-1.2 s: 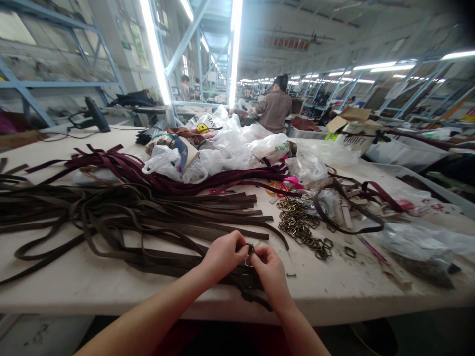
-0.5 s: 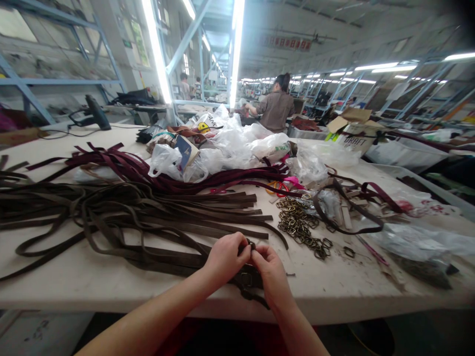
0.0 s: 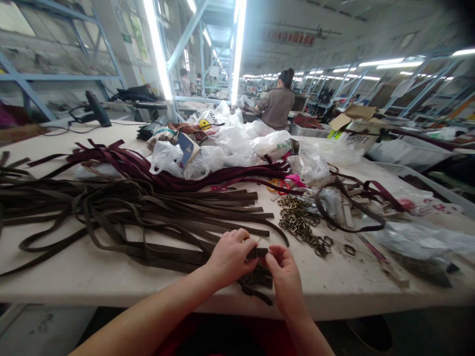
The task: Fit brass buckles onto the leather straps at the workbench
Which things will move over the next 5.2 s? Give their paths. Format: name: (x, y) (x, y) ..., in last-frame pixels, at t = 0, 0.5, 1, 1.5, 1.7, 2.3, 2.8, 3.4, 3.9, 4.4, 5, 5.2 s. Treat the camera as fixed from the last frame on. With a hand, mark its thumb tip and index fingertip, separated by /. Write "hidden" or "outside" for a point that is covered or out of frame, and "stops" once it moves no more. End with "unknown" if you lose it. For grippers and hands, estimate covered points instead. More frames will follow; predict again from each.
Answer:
dark brown leather strap: (258, 253) (249, 251) (229, 257) (234, 254) hidden hidden hidden hidden hidden hidden hidden hidden
brass buckle: (254, 253) (264, 257) (257, 257) (251, 256) stops
dark brown leather strap: hidden hidden (223, 231) (231, 227) (266, 244) (272, 250) (264, 235) (264, 245) (253, 225) (248, 227) (260, 246) (259, 244)
brass buckle: hidden hidden hidden hidden hidden (293, 246) (282, 240) (261, 247) (253, 241) (255, 238) (256, 245) (254, 243)
left hand: (254, 259)/(256, 247) (248, 257)/(248, 249) (222, 262)/(220, 258) (226, 228)/(226, 231) (255, 239)/(255, 244) (266, 247)/(265, 252) (259, 236)/(256, 239) (258, 248)/(255, 251) (254, 237)/(251, 240) (252, 241)/(249, 238) (254, 238)/(252, 248) (259, 248)/(264, 241)
right hand: (267, 251)/(271, 248) (288, 257)/(290, 247) (246, 269)/(243, 262) (270, 257)/(267, 249) (305, 243)/(302, 239) (298, 247)/(300, 248) (291, 242)/(289, 243) (269, 245)/(266, 243) (254, 243)/(255, 245) (262, 238)/(256, 238) (265, 243)/(263, 245) (257, 244)/(257, 247)

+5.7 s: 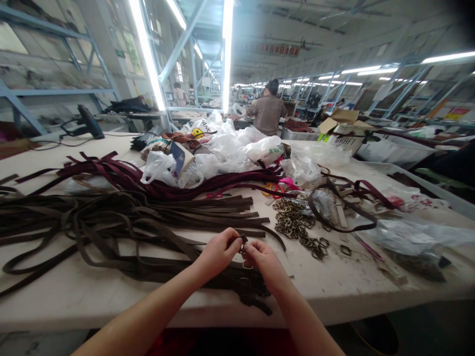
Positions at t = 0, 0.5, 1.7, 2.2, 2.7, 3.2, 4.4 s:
dark brown leather strap: (240, 240) (242, 250) (236, 261) (236, 261) (236, 261) (236, 261) hidden
brass buckle: (244, 245) (245, 249) (250, 263) (250, 263) (250, 263) (250, 263) hidden
dark brown leather strap: hidden hidden (262, 245) (257, 233) (252, 246) (250, 247) (241, 246)
brass buckle: hidden hidden hidden (278, 236) (263, 249) (261, 250) (245, 247)
left hand: (240, 240)/(239, 244) (243, 254)/(241, 252) (256, 242)/(258, 242) (252, 233)/(248, 237) (252, 243)/(245, 251) (248, 244)/(240, 254) (241, 246)/(243, 246)
right hand: (245, 244)/(246, 250) (247, 248)/(246, 253) (290, 229)/(293, 231) (283, 237)/(284, 241) (272, 247)/(269, 248) (266, 249)/(267, 251) (245, 248)/(248, 252)

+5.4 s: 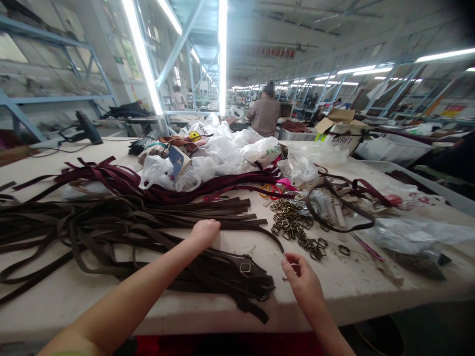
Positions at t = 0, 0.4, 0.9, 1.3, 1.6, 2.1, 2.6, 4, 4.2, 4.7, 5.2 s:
dark brown leather strap: hidden (232, 233) (255, 243) (255, 237) (249, 233) (241, 232) (247, 248) (240, 243) (238, 245) (242, 253) (233, 262)
brass buckle: hidden hidden hidden hidden (253, 243) (246, 243) (257, 244) (241, 249) (240, 245) (246, 250) (246, 266)
dark brown leather strap: (270, 235) (270, 235) (270, 235) (270, 235) (270, 235) (270, 235) (270, 235) (270, 235) (270, 235) (270, 235) (276, 244)
left hand: (221, 230)/(220, 231) (233, 237)/(228, 231) (249, 242)/(250, 242) (251, 242)/(251, 241) (250, 241)/(248, 239) (243, 242)/(243, 241) (243, 245)/(241, 251) (236, 244)/(236, 244) (233, 245)/(234, 247) (244, 259)/(245, 250) (240, 234)/(238, 234)
right hand: (283, 261)/(285, 257) (279, 260)/(277, 257) (293, 237)/(289, 235) (279, 234)/(279, 235) (257, 245)/(256, 247) (252, 249)/(249, 237) (262, 240)/(261, 244) (239, 248)/(241, 251) (239, 246)/(242, 251) (249, 249)/(250, 248) (281, 260)/(282, 256)

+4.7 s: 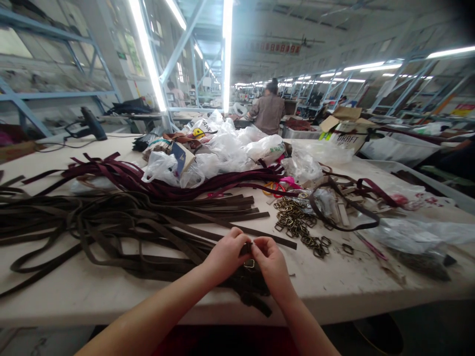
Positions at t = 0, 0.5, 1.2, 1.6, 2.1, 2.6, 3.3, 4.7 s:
dark brown leather strap: (246, 248) (237, 257) (237, 257) (237, 257) (237, 257) (237, 257) hidden hidden
brass buckle: (251, 245) (251, 261) (251, 261) (251, 261) (251, 261) (251, 261) (251, 261) hidden
dark brown leather strap: (282, 241) (281, 240) (266, 229) (264, 236) (267, 238) (260, 234) (270, 247) (258, 247)
brass buckle: hidden hidden hidden (282, 246) (266, 247) (271, 241) (264, 249) (260, 249)
left hand: (249, 255)/(250, 245) (244, 230)/(242, 231) (259, 230)/(258, 237) (258, 236)/(254, 243) (263, 241)/(259, 247) (258, 236)/(252, 241) (266, 248)/(265, 245) (263, 257)/(264, 245)
right hand: (254, 244)/(255, 243) (285, 256)/(285, 252) (293, 236)/(290, 236) (288, 245)/(292, 247) (269, 245)/(269, 247) (279, 239)/(275, 242) (266, 245)/(266, 250) (265, 251)/(265, 251)

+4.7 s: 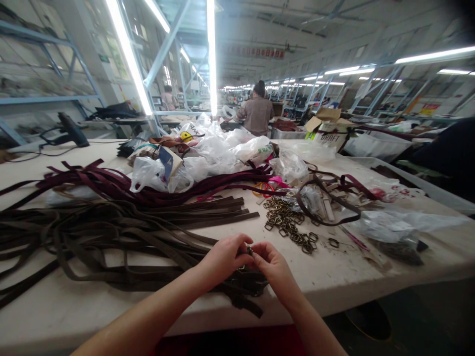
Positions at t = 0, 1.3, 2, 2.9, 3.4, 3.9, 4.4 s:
dark brown leather strap: (246, 249) (237, 260) stops
brass buckle: (249, 250) (250, 261) stops
dark brown leather strap: hidden (235, 218) (256, 222) (257, 223) (248, 251) (246, 238) (256, 247)
brass buckle: hidden hidden hidden (266, 239) (255, 248) (266, 244) (263, 247)
left hand: (250, 259)/(252, 246) (199, 232)/(201, 229) (248, 227)/(247, 230) (248, 229)/(249, 230) (243, 252)/(249, 251) (252, 246)/(243, 250) (251, 245)/(247, 258)
right hand: (252, 253)/(252, 252) (267, 266)/(267, 261) (273, 231)/(269, 228) (270, 239)/(271, 241) (259, 241)/(255, 248) (272, 240)/(270, 240) (266, 244)/(265, 243)

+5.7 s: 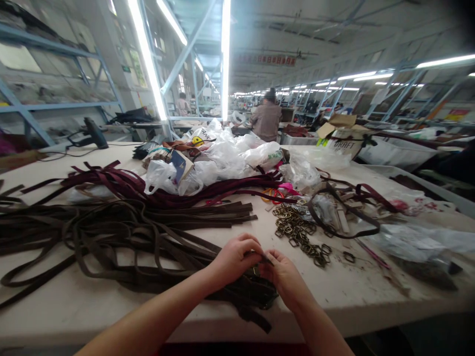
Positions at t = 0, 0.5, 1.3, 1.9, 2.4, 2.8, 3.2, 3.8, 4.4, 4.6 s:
dark brown leather strap: (263, 256) (251, 249) (238, 262) (246, 265) (246, 265) (246, 265) (246, 265) (246, 265) hidden hidden
brass buckle: hidden (255, 250) (254, 264) (259, 268) (259, 268) (259, 268) (259, 268) (259, 268) hidden hidden
dark brown leather strap: hidden hidden hidden (240, 235) (262, 239) (258, 236) (255, 229) (252, 230) (254, 242) (249, 238)
brass buckle: hidden hidden hidden hidden (278, 236) (276, 236) (268, 237) (268, 235) (251, 246) (248, 244)
left hand: (261, 256)/(263, 258) (249, 249)/(248, 251) (224, 254)/(219, 257) (231, 236)/(232, 235) (252, 240)/(250, 247) (250, 239)/(247, 243) (248, 235)/(246, 237) (246, 234)/(243, 237) (250, 241)/(252, 241) (247, 238)/(247, 239)
right hand: (263, 252)/(263, 256) (254, 250)/(257, 254) (273, 265)/(274, 263) (292, 256)/(291, 254) (281, 250)/(281, 252) (277, 239)/(280, 239) (272, 239)/(275, 236) (271, 237)/(274, 235) (250, 243)/(249, 244) (246, 237)/(248, 241)

